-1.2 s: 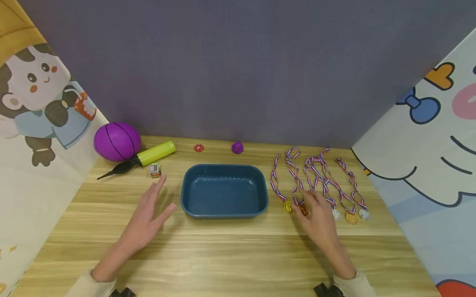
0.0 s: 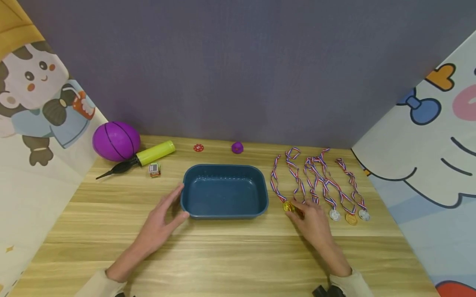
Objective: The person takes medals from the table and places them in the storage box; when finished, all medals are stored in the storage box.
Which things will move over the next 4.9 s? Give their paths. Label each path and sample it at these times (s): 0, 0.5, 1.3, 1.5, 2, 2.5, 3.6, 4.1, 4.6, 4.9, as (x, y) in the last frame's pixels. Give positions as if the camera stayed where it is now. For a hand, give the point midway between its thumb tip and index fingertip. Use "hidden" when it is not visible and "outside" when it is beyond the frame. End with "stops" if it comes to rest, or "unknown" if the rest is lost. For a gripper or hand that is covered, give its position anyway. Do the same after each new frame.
gold medal with striped ribbon: (289, 207) (288, 207) (289, 201) (290, 198) (293, 191) (297, 184) (305, 164) (308, 159) (307, 154) (304, 149)
right hand: (291, 209) (291, 211) (294, 206) (295, 201) (297, 192) (302, 185) (309, 165) (312, 160) (311, 153) (308, 149)

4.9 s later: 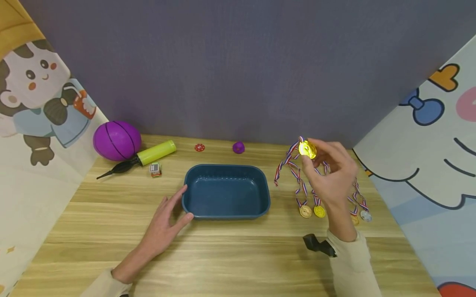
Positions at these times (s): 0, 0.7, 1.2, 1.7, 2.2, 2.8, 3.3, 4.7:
gold medal with striped ribbon: (307, 149) (269, 164) (249, 178) (231, 188) (214, 196) (208, 202) (208, 204) (205, 205)
right hand: (311, 150) (271, 164) (249, 182) (231, 190) (213, 199) (206, 205) stops

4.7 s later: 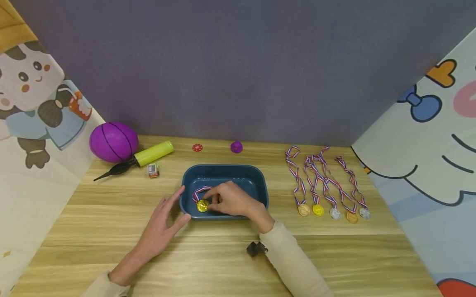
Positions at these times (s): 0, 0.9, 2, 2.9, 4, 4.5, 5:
right hand: (206, 205) (222, 197) (267, 204) (296, 206) (305, 212) stops

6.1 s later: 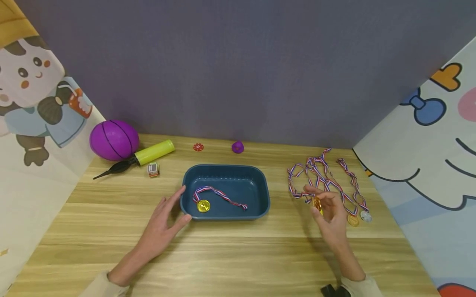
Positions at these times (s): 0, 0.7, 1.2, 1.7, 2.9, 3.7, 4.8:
bronze medal with striped ribbon: (318, 205) (295, 207) (288, 208) (290, 206) (299, 178) (274, 171) (231, 194)
right hand: (317, 203) (295, 209) (288, 211) (290, 209) (299, 179) (274, 173) (229, 197)

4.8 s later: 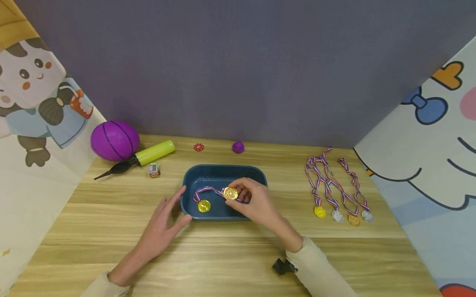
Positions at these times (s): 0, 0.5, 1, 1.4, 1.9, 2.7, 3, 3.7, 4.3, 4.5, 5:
bronze medal with striped ribbon: (231, 194) (226, 200) (223, 200) (221, 201) (220, 204) stops
right hand: (229, 197) (223, 205) (222, 205) (220, 205) (220, 209) (222, 203) (227, 198) (251, 194) (273, 203) (281, 206) (301, 210)

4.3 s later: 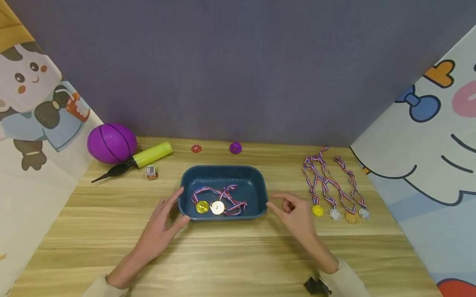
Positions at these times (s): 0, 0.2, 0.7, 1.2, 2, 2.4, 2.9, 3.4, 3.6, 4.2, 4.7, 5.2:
gold medal with striped ribbon: (318, 211) (318, 211) (318, 211) (318, 211) (318, 211) (317, 211) (317, 208) (323, 204) (324, 201) (326, 193) (319, 192) (305, 192)
right hand: (271, 203) (279, 205) (299, 209) (319, 209) (319, 212) (319, 214) (320, 210) (327, 207) (329, 204) (330, 195) (322, 193) (309, 193)

